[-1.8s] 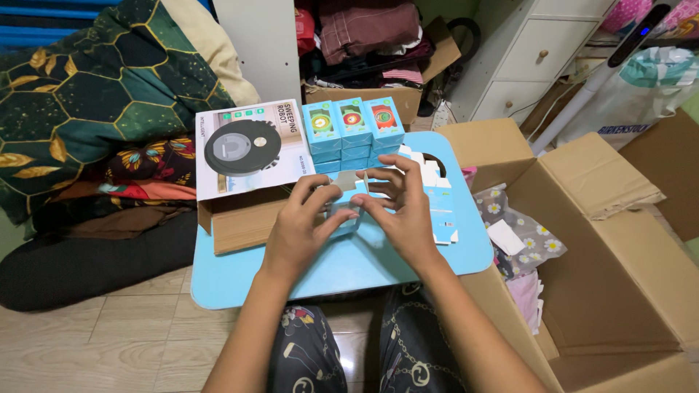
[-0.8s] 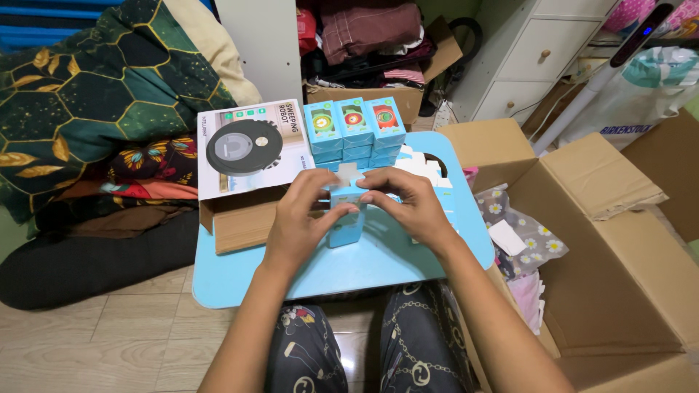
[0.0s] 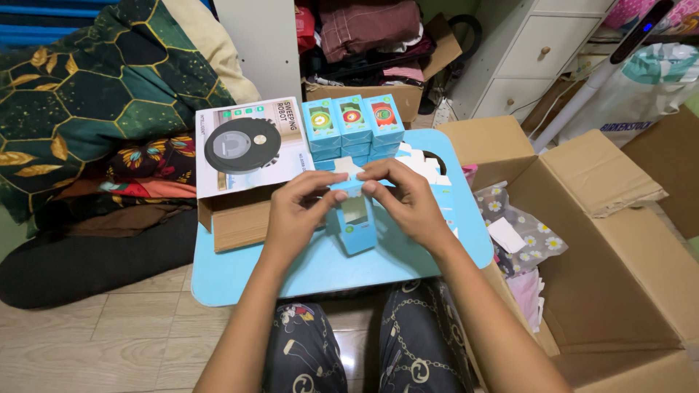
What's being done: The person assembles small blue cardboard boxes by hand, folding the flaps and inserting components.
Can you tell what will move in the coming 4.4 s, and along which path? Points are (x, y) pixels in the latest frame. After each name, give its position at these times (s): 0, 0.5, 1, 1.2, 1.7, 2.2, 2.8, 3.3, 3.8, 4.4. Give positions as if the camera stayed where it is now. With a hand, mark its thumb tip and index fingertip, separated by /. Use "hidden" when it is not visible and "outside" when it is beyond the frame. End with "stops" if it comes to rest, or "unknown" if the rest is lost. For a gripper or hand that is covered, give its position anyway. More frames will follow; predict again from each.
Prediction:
small blue windowed cardboard box: (354, 213) (344, 200) (344, 200) (347, 204) (344, 202) (352, 213) (349, 208) (343, 197) (344, 204) (339, 198)
left hand: (344, 196)/(345, 178) (336, 169)/(333, 159) (337, 169)/(331, 151) (341, 182)/(337, 161) (339, 184)/(332, 157) (348, 192)/(345, 170) (340, 178)/(335, 153) (367, 206)/(330, 165) (359, 217)/(338, 181) (363, 213)/(331, 171)
right hand: (369, 186)/(362, 178) (360, 170)/(361, 163) (358, 168)/(359, 161) (360, 167)/(359, 161) (352, 189)/(350, 153) (365, 175)/(362, 173) (361, 174)/(362, 168) (365, 175)/(375, 153) (352, 187)/(358, 179) (349, 199)/(351, 192)

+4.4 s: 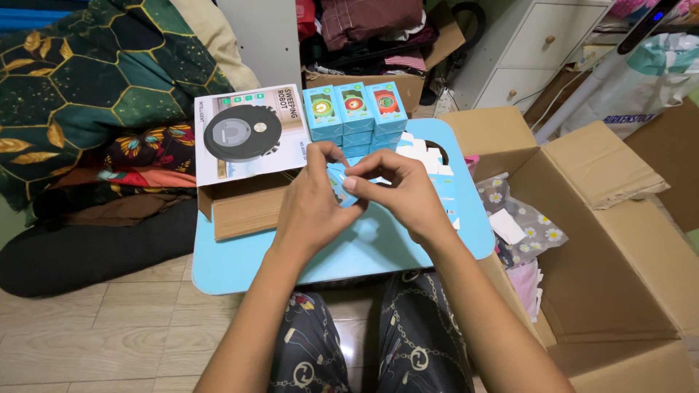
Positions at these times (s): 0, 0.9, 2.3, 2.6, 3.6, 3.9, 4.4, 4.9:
small blue windowed cardboard box: (341, 183) (350, 197) (347, 183) (340, 174) (360, 183) (356, 185) (360, 139) (304, 162)
left hand: (365, 199)/(333, 155) (364, 222)/(343, 151) (352, 192)/(337, 136) (353, 188)/(317, 127) (382, 201)/(330, 126) (374, 202)/(337, 130) (365, 183)/(269, 131) (268, 152)/(334, 156)
right hand: (351, 184)/(353, 177) (357, 194)/(359, 183) (352, 182)/(354, 160) (353, 190)/(349, 170) (373, 171)/(366, 158) (362, 187)/(360, 175) (388, 172)/(398, 145) (331, 205)/(346, 191)

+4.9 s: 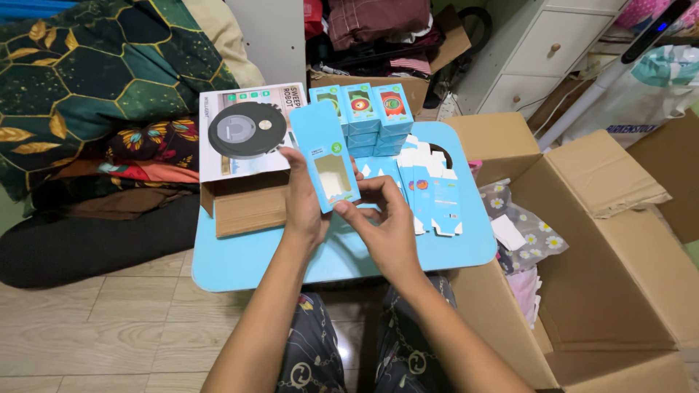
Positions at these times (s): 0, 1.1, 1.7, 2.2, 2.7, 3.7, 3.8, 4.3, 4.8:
small blue windowed cardboard box: (327, 162) (338, 191) (354, 226) stops
green silicone watch-style wristband: hidden hidden hidden (292, 187) (307, 179) (317, 185) (323, 186) (344, 189) (347, 195)
left hand: (281, 151)/(345, 158) (285, 189)/(282, 194) (280, 202)/(269, 192) (282, 198)/(276, 193) (285, 181)/(271, 173) (299, 183)/(257, 184) (308, 183)/(258, 179) (298, 165)/(281, 164) (336, 172)/(338, 166)
right hand: (340, 206)/(355, 193) (341, 180)/(363, 171) (311, 185)/(311, 185) (285, 197)/(306, 194) (351, 189)/(344, 189) (367, 181)/(361, 162) (366, 181)/(359, 163) (383, 170)/(371, 151) (367, 180)/(358, 151)

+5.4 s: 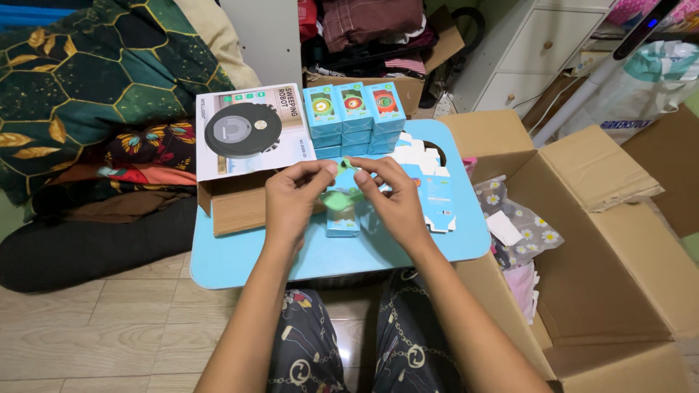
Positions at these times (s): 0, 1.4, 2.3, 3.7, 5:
small blue windowed cardboard box: (342, 217) (342, 217) (342, 217) (342, 217) (383, 199)
green silicone watch-style wristband: (337, 195) (356, 198) (360, 189) (365, 181) (404, 152)
left hand: (333, 171)/(333, 167) (356, 181)/(354, 172) (351, 182)/(348, 178) (362, 197)/(357, 165) (382, 230)/(362, 156)
right hand: (356, 177)/(350, 161) (360, 191)/(359, 185) (381, 167)/(372, 160) (384, 183)/(378, 173) (424, 150)/(417, 150)

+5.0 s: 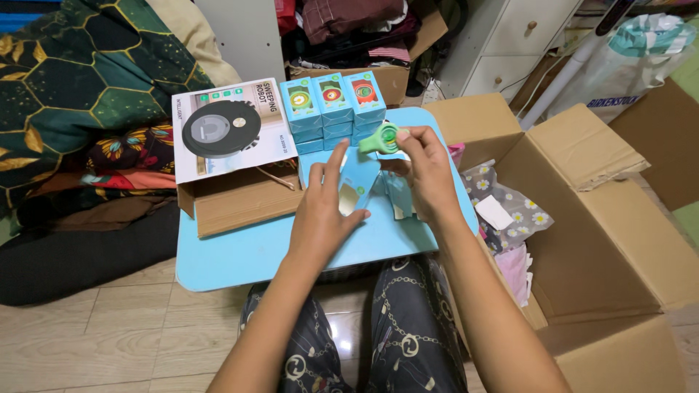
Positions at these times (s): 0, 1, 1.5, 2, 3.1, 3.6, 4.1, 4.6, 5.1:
small blue windowed cardboard box: (354, 186) (350, 195) (348, 194) (345, 194) (373, 185) (371, 191) (366, 187) (364, 186) (333, 170)
green silicone watch-style wristband: (383, 139) (364, 168) (357, 172) hidden (362, 189) (354, 195) (349, 191) (348, 191) (323, 183)
left hand: (366, 219)/(341, 145) (362, 218)/(338, 167) (361, 217)/(336, 164) (360, 216)/(336, 163) (359, 217)/(347, 174) (374, 214)/(347, 171) (372, 211)/(343, 167) (372, 209)/(339, 164) (351, 188)/(304, 169)
right hand: (404, 135)/(397, 136) (357, 177)/(371, 168) (359, 184)/(365, 166) (355, 182)/(353, 173) (405, 186)/(394, 170) (384, 191)/(383, 186) (387, 187)/(381, 176) (387, 186)/(384, 172) (367, 183)/(373, 157)

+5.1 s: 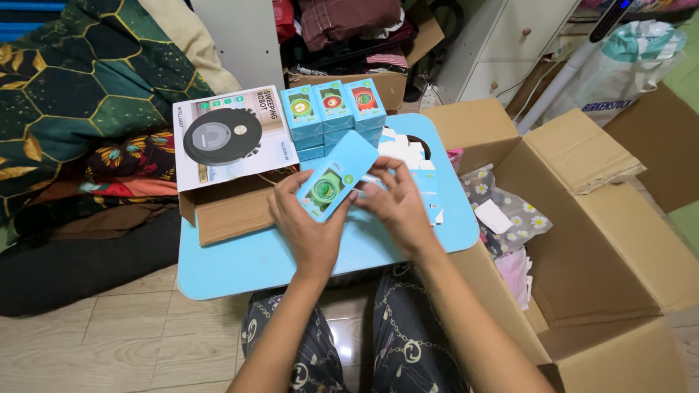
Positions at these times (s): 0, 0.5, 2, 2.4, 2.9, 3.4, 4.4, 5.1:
small blue windowed cardboard box: (335, 177) (339, 190) (335, 193) (338, 194) (340, 194) (337, 190) (338, 187) (333, 192)
left hand: (352, 194)/(306, 177) (346, 204)/(321, 166) (326, 195)/(328, 187) (329, 194)/(328, 178) (327, 196)/(325, 184) (327, 181)/(323, 181) (332, 182)/(317, 179) (331, 191)/(326, 169)
right hand: (368, 189)/(374, 163) (352, 197)/(356, 168) (355, 169)/(351, 177) (348, 181)/(354, 173) (353, 181)/(350, 176) (339, 183)/(345, 176) (344, 178)/(362, 177) (337, 187)/(333, 164)

